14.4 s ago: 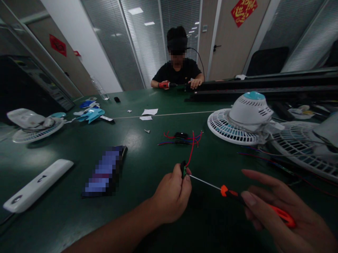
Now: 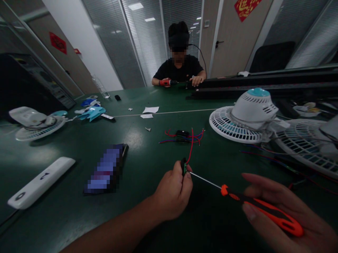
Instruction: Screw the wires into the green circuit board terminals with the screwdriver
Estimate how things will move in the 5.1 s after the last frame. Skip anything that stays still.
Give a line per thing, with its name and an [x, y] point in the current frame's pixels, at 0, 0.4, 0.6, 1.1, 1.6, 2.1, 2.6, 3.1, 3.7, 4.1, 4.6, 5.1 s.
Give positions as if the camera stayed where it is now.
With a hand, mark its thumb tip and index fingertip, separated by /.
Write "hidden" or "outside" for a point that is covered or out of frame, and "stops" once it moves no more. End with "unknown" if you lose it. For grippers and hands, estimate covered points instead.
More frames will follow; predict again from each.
orange and black screwdriver: hidden hidden hidden [240, 195] [243, 197] [208, 168] [202, 153] [201, 147] [202, 142] [208, 152] [196, 165] [195, 135]
green circuit board with red wires: [184, 167] [184, 167] [184, 166] [183, 165] [185, 170] [187, 171] [183, 160] [188, 147] [188, 138] [187, 142] [184, 141] [181, 140]
left hand: [190, 173]/[192, 174] [189, 172]/[192, 173] [188, 172]/[191, 171] [187, 170]/[190, 170] [189, 174]/[192, 177] [190, 178]/[194, 178] [188, 171]/[192, 170] [188, 154]/[187, 163] [184, 147]/[184, 147] [183, 149]/[184, 148] [181, 148]/[182, 145] [180, 147]/[182, 145]

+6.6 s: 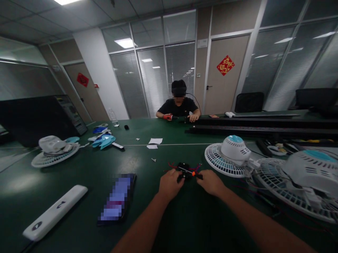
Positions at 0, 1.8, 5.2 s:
green circuit board with red and blue wires: [183, 171] [183, 171] [180, 204]
left hand: [182, 179]/[182, 175] [218, 250]/[214, 252] [183, 189]/[186, 203]

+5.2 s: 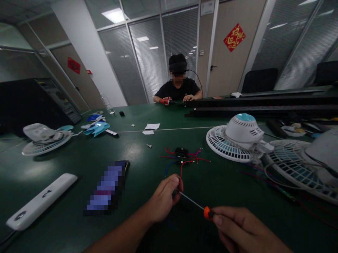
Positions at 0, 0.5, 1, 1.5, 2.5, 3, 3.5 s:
orange and black screwdriver: hidden [212, 215] [216, 215] [215, 202] [212, 200] stops

